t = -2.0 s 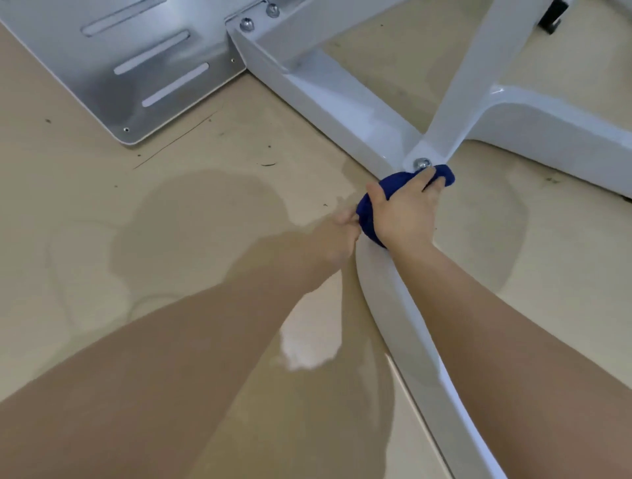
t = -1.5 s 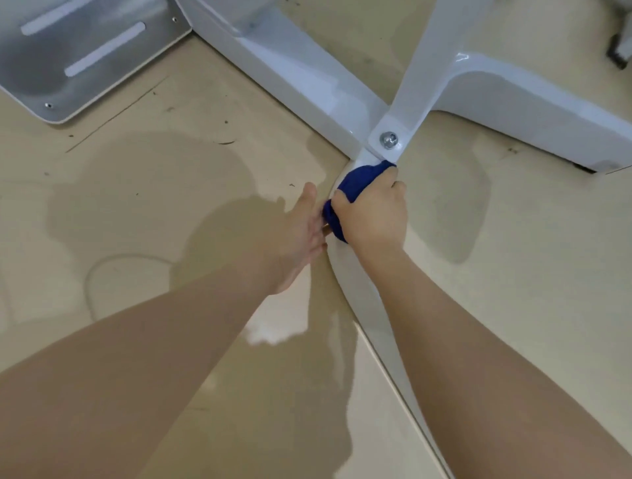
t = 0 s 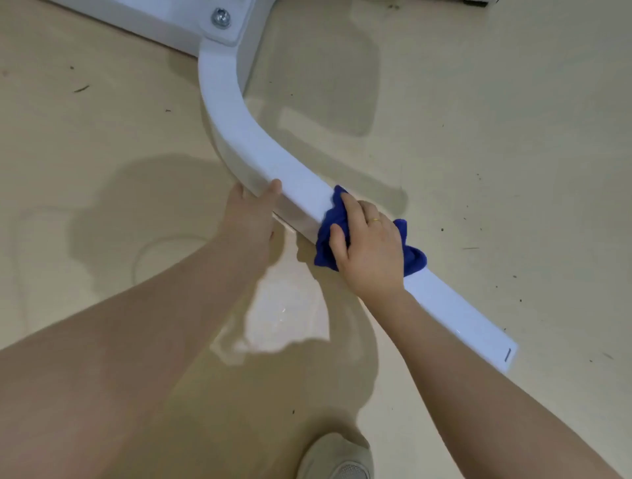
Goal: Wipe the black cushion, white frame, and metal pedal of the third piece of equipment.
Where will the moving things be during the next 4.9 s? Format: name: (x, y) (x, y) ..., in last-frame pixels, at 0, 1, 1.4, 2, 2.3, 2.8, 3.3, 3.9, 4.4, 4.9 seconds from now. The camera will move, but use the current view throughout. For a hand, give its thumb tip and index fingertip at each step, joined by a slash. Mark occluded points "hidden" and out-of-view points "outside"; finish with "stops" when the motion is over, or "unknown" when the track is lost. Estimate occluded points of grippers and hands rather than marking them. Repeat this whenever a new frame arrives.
blue cleaning cloth: (363, 237) (378, 245) (384, 249) (274, 161) (282, 164) (251, 145) (223, 95) (273, 163) (333, 219) (315, 203)

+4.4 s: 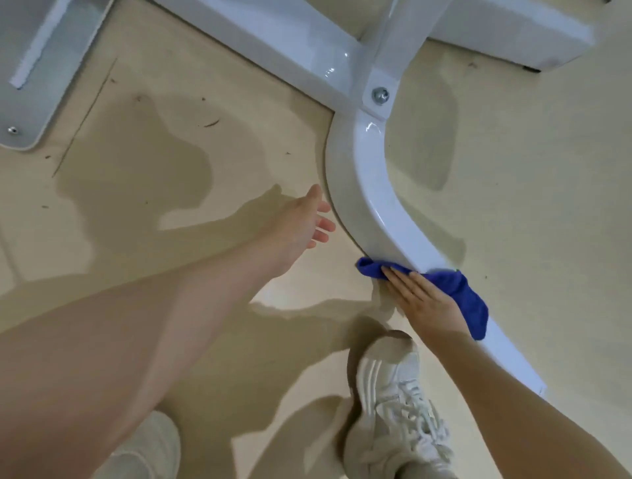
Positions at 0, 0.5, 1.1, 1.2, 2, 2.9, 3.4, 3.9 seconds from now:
blue cleaning cloth: (442, 286) (433, 273) (466, 312) (459, 303) (510, 366) (471, 317) (427, 272) (369, 226)
left hand: (316, 184)/(332, 208) (356, 222)/(361, 230) (401, 232)/(359, 214) (399, 234)/(358, 223) (466, 306)/(433, 299) (409, 239)/(395, 228) (369, 194)/(377, 210) (351, 132)/(366, 152)
right hand: (404, 300)/(378, 273) (393, 286)/(370, 256) (438, 324)/(415, 297) (414, 307)/(393, 282) (488, 372)/(480, 341) (419, 315)/(450, 274) (391, 269)/(397, 216) (356, 198)/(363, 145)

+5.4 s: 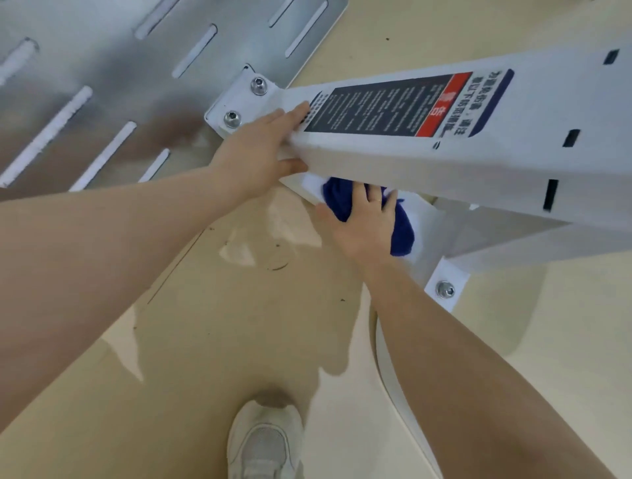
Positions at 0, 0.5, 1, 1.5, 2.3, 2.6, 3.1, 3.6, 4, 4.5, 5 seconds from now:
blue cleaning cloth: (367, 212) (367, 214) (337, 198) (349, 221) (396, 240) (278, 201) (262, 115) (306, 105) (329, 89) (412, 68) outside
left hand: (304, 161)/(301, 96) (302, 154)/(298, 97) (285, 146)/(297, 103) (282, 147)/(298, 104) (283, 143)/(298, 98) (282, 149)/(298, 103) (138, 119)/(154, 48) (144, 103)/(162, 45) (143, 99)/(162, 51) (158, 98)/(179, 55) (463, 164)/(470, 80)
right hand: (320, 200)/(350, 175) (337, 210)/(355, 174) (318, 209)/(322, 166) (342, 247)/(365, 201) (375, 269)/(419, 241) (271, 213)/(294, 174) (231, 105)/(234, 64) (266, 109)/(280, 95) (302, 112)/(311, 112) (376, 120)/(382, 102) (533, 113)/(528, 99)

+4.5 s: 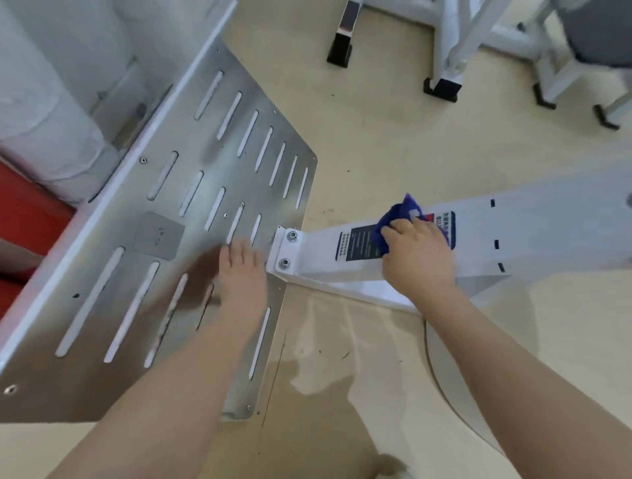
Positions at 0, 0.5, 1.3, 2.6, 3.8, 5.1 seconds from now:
blue cleaning cloth: (403, 217) (501, 198) outside outside (456, 246) (336, 275)
left hand: (254, 273)/(256, 242) (456, 261)/(436, 218) (522, 242)/(491, 176) (507, 272)/(492, 215) (347, 288)/(357, 245) (247, 323)/(253, 290)
right hand: (396, 248)/(391, 234) (476, 233)/(470, 225) outside (590, 204)/(549, 203) (434, 255)/(426, 240) (328, 292)/(304, 272)

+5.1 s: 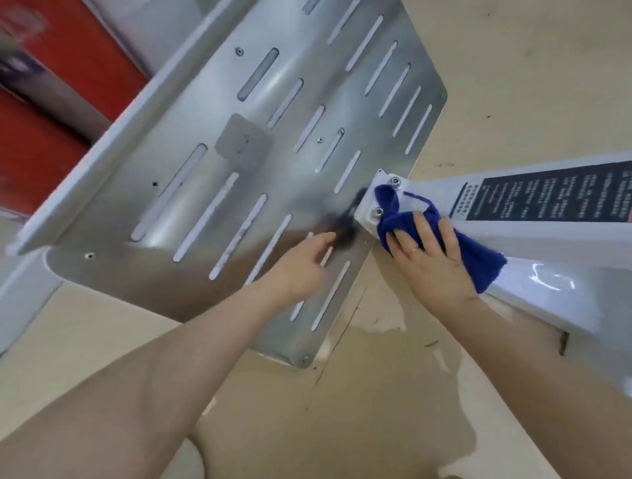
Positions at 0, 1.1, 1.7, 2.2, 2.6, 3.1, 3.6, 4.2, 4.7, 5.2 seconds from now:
blue cleaning cloth: (439, 242) (203, 240) (197, 249) (233, 226) (295, 194) (236, 144) (284, 100) (348, 90) (374, 33) (424, 85)
left hand: (317, 268)/(331, 236) (59, 189)/(108, 131) (80, 190)/(103, 136) (63, 189)/(102, 134) (131, 158)/(145, 90) (109, 141)/(157, 88) (136, 104)/(159, 106) outside outside outside
right hand: (423, 260)/(397, 229) (125, 229)/(127, 227) (140, 295)/(120, 221) (205, 228)/(220, 208) (280, 236)/(294, 191) (203, 153)/(183, 117) (270, 126)/(265, 63) (334, 110)/(336, 60) (364, 53)/(365, 8) (420, 98)/(425, 81)

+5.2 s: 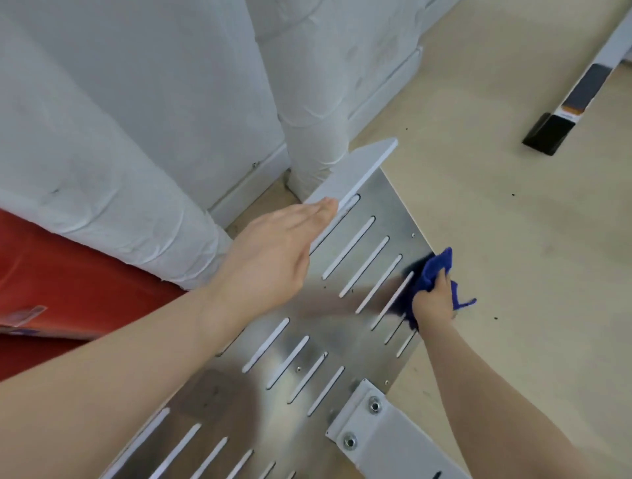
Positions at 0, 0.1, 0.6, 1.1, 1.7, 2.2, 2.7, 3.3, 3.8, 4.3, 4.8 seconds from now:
blue cleaning cloth: (430, 281) (430, 272) (383, 230) (310, 207) (166, 365) outside (216, 317) (258, 269) (327, 187) (354, 163) (355, 163)
left hand: (301, 241)/(326, 205) (303, 241)/(327, 206) (302, 246)/(326, 212) (238, 368)/(207, 311) outside/(86, 459) outside outside (131, 448)/(125, 402) (306, 270)/(285, 236) (298, 268)/(286, 246) (290, 261)/(286, 234)
right hand: (422, 299)/(433, 271) (414, 284)/(434, 256) (401, 263)/(400, 220) (287, 217)/(287, 226) (96, 398)/(134, 392) outside (188, 325)/(208, 312) (233, 259)/(269, 261) (326, 176)/(342, 191) (352, 147)/(355, 153) (358, 158)/(361, 163)

